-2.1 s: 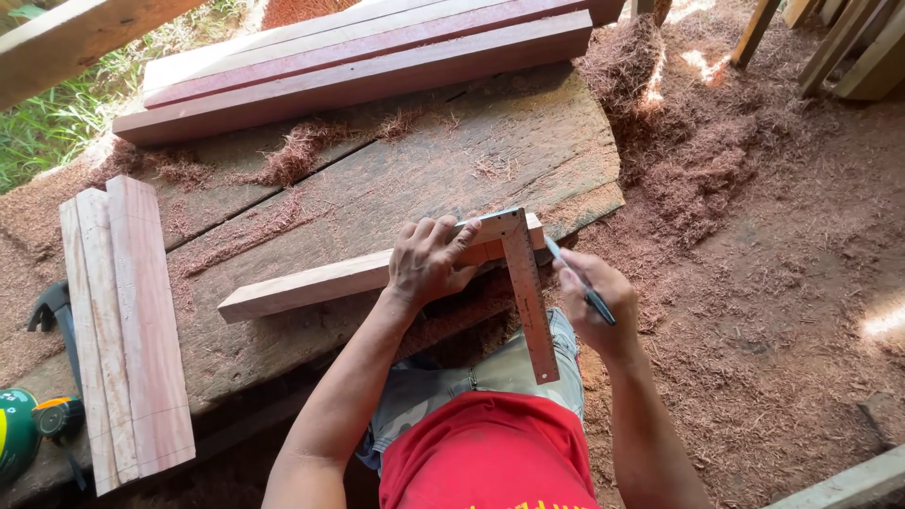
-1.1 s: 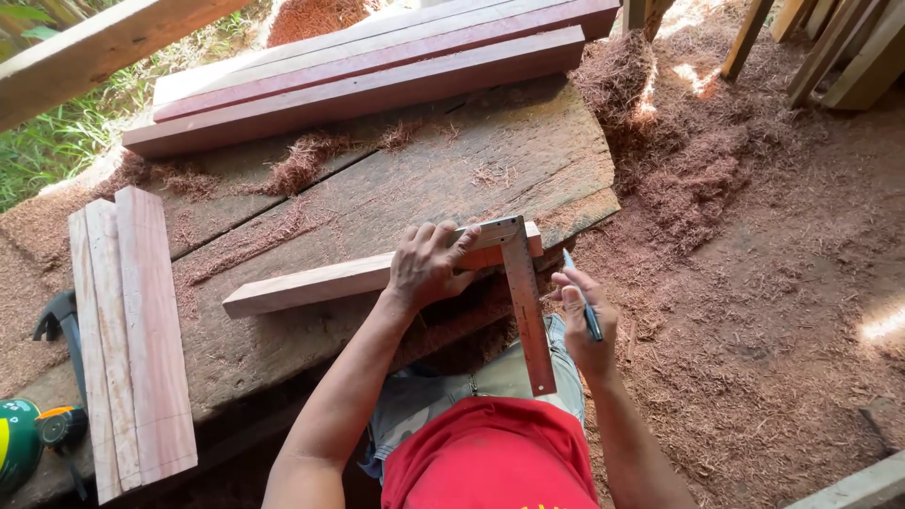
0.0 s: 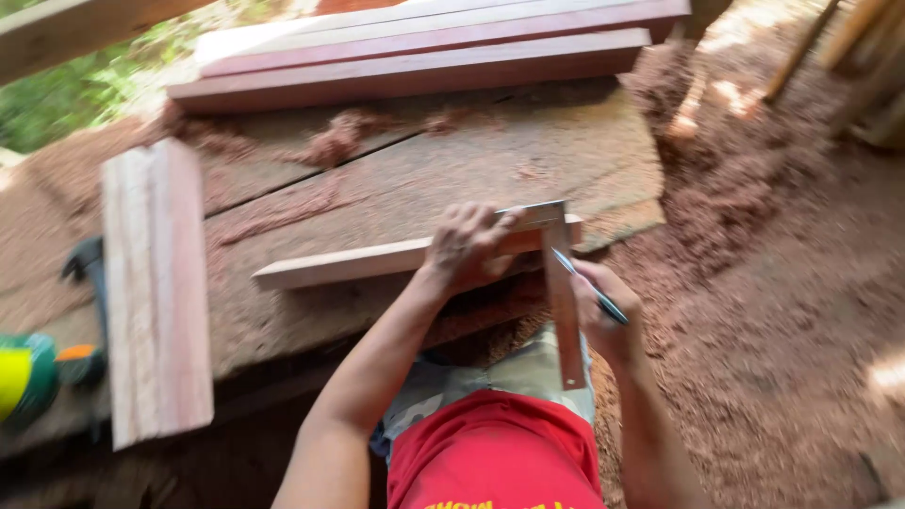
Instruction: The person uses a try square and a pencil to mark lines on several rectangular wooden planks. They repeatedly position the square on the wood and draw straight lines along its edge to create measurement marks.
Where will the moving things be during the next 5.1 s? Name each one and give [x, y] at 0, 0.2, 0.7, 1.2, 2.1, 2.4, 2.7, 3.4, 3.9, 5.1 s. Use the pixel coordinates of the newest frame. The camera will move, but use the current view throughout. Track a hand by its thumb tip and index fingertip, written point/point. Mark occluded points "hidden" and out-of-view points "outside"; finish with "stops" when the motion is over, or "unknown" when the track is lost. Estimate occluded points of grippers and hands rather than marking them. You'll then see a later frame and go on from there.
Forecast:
short pinkish wooden plank: [414, 256] [417, 250] [421, 232] [395, 231] [364, 205] [418, 227] [444, 252] [440, 259] stops
metal try square: [559, 269] [561, 252] [553, 226] [719, 210] [816, 274] [752, 291] [724, 297] [536, 235] [528, 229] [530, 228]
pen with black cap: [590, 287] [664, 298] [598, 253] [697, 285] [718, 342] [725, 362] [708, 391] [643, 326] [560, 302] [555, 311]
left hand: [507, 257]/[521, 211] [511, 244]/[517, 194] [510, 211]/[504, 175] [494, 267]/[464, 267] [379, 185]/[348, 149] [421, 235]/[446, 197] [455, 258]/[475, 236] [501, 319]/[521, 289] [528, 267]/[504, 223] [503, 310]/[531, 257]
right hand: [598, 271]/[603, 253] [640, 292]/[645, 273] [575, 237]/[552, 236] [670, 280]/[676, 247] [706, 349]/[691, 339] [704, 339]/[684, 329] [686, 360]/[671, 348] [623, 297]/[606, 285] [538, 295]/[536, 285] [536, 297]/[533, 284]

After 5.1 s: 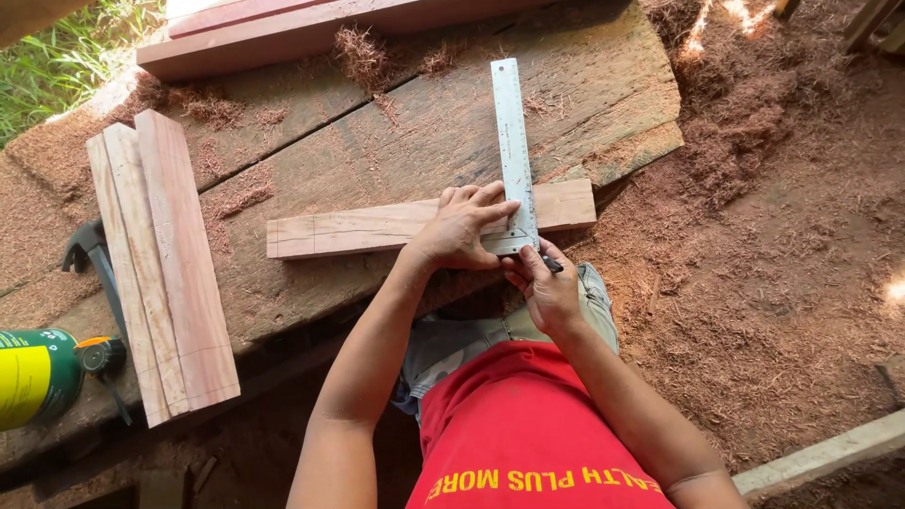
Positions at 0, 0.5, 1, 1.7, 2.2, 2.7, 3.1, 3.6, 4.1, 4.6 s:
short pinkish wooden plank: [428, 223] [430, 224] [430, 225] [422, 230] [396, 239] [393, 239] [396, 239] [392, 235] [358, 240] [348, 243]
metal try square: [516, 177] [517, 177] [516, 179] [514, 182] [497, 179] [493, 180] [493, 177] [494, 174] [628, 184] [487, 168]
pen with black cap: [549, 262] [547, 263] [548, 263] [611, 280] [572, 190] [571, 256] [554, 217] [549, 247] [668, 291] [549, 239]
left hand: [495, 265]/[519, 207] [495, 265]/[519, 208] [494, 265]/[518, 208] [488, 273]/[518, 217] [480, 270]/[508, 215] [478, 271]/[505, 218] [479, 270]/[505, 217] [479, 265]/[499, 209] [440, 246]/[431, 196] [494, 272]/[469, 167]
right hand: [528, 248]/[524, 236] [527, 249]/[522, 236] [525, 249]/[521, 235] [633, 258]/[601, 243] [560, 182]/[559, 179] [559, 247]/[559, 254] [546, 207]/[544, 213] [524, 237]/[516, 243] [641, 271]/[631, 260] [522, 229]/[512, 220]

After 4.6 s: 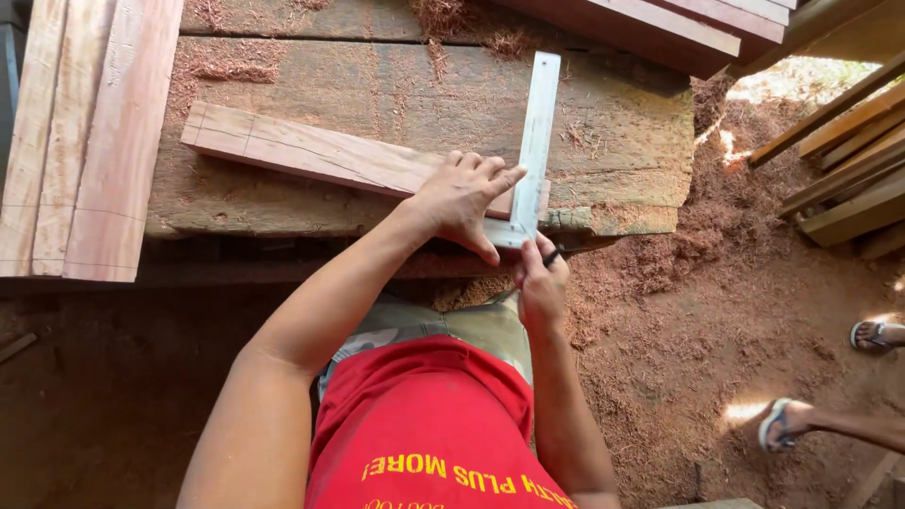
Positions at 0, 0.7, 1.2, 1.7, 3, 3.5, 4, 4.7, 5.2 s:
short pinkish wooden plank: [365, 164] [369, 162] [368, 160] [368, 159] [399, 169] [409, 175] [432, 196] [403, 179] [399, 172]
metal try square: [532, 170] [528, 160] [528, 160] [527, 157] [541, 170] [556, 186] [707, 336] [510, 225] [512, 206]
pen with black cap: [546, 262] [536, 257] [536, 256] [582, 280] [571, 235] [560, 260] [717, 407] [557, 224] [580, 213]
left hand: [492, 267]/[520, 160] [486, 244]/[521, 187] [487, 243]/[520, 188] [481, 239]/[519, 190] [492, 246]/[527, 202] [497, 259]/[525, 180] [507, 210]/[485, 204] [450, 192]/[465, 174] [463, 172]/[454, 154]
right hand: [527, 240]/[520, 228] [523, 231]/[516, 218] [523, 231]/[515, 219] [604, 248]/[579, 240] [560, 210]/[560, 213] [544, 250]/[535, 248] [695, 366]/[714, 351] [543, 208]/[543, 193] [541, 209]/[584, 191]

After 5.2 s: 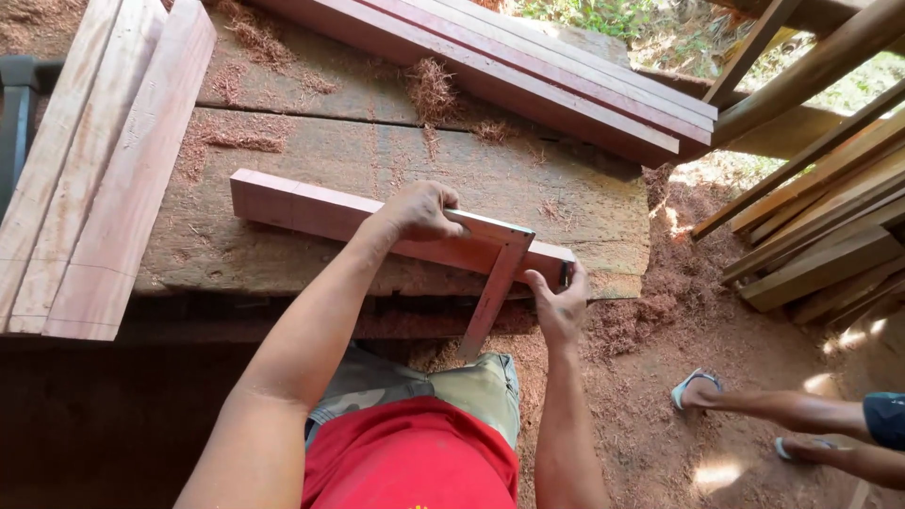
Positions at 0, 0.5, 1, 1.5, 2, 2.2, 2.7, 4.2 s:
pen with black cap: [564, 274] [554, 272] [555, 274] [556, 275] [583, 302] [601, 317] [538, 298] [541, 297]
right hand: [530, 269]/[566, 255] [517, 269]/[578, 249] [520, 272]/[580, 251] [520, 272]/[582, 251] [587, 280]/[600, 274] [641, 323]/[599, 294] [531, 294]/[542, 274] [533, 291]/[541, 271]

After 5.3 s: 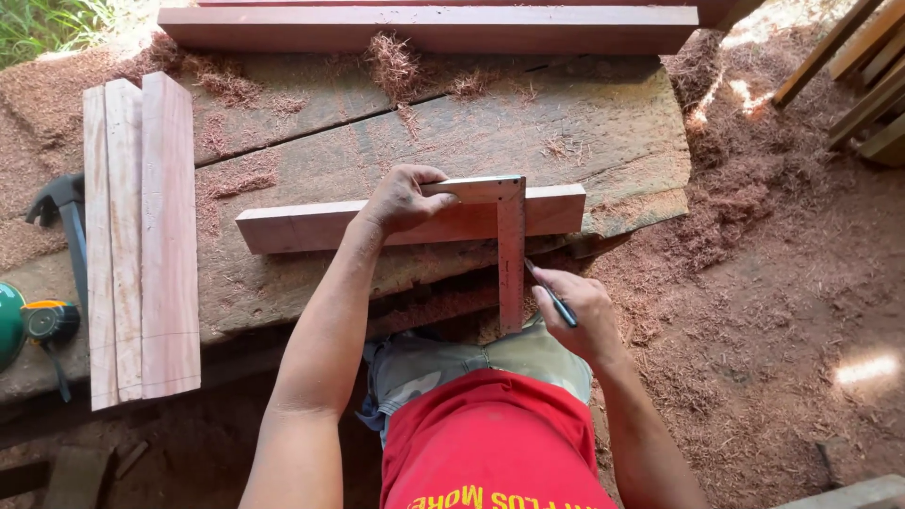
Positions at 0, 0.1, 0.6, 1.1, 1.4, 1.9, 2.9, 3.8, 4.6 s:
metal try square: [511, 233] [511, 233] [540, 232] [546, 234] stops
pen with black cap: [550, 293] [586, 277] [602, 220] [595, 230] [596, 230] [596, 233] [602, 256] [607, 264] [568, 303]
left hand: [454, 201]/[453, 193] [454, 201]/[454, 194] [481, 201]/[478, 189] [490, 200]/[491, 183] [490, 201]/[490, 186] [491, 202]/[494, 187] [498, 199]/[499, 186] [498, 198]/[498, 190] [502, 187]/[498, 168]
right hand: [540, 290]/[538, 270] [574, 267]/[574, 248] [565, 219]/[591, 197] [567, 228]/[579, 212] [568, 229]/[580, 212] [567, 230]/[579, 214] [598, 254]/[601, 232] [604, 258]/[604, 243] [547, 290]/[542, 289]

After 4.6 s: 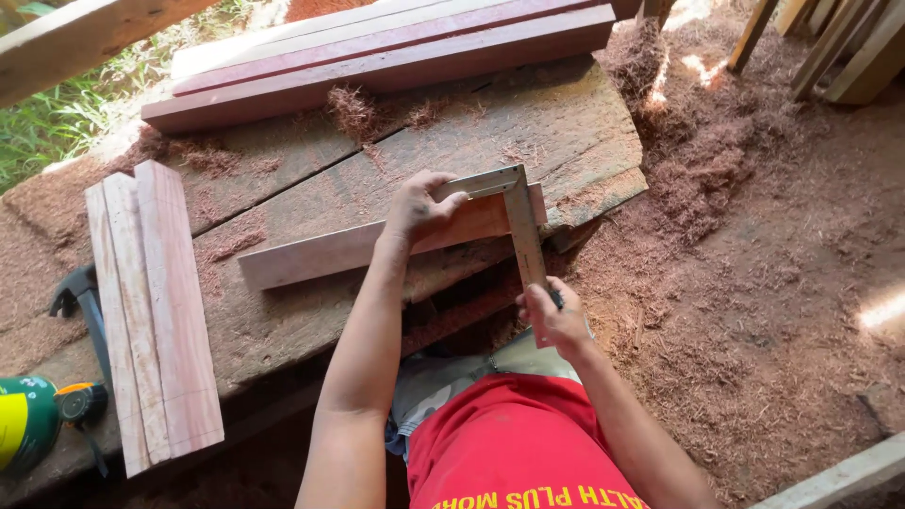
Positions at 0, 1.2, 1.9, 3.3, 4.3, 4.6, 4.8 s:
short pinkish wooden plank: [392, 240] [403, 247] [417, 241] [415, 245] stops
metal try square: [523, 233] [515, 254] [518, 255] [514, 257] [508, 262] stops
pen with black cap: [554, 296] [544, 287] [547, 283] [610, 280] [561, 261] stops
left hand: [463, 200]/[458, 183] [480, 258]/[456, 177] [473, 247]/[481, 204] [474, 247]/[480, 211] [469, 260]/[476, 223] stops
right hand: [532, 287]/[528, 287] [523, 285]/[520, 266] [526, 283]/[525, 261] [606, 268]/[601, 251] [551, 261]/[552, 233] stops

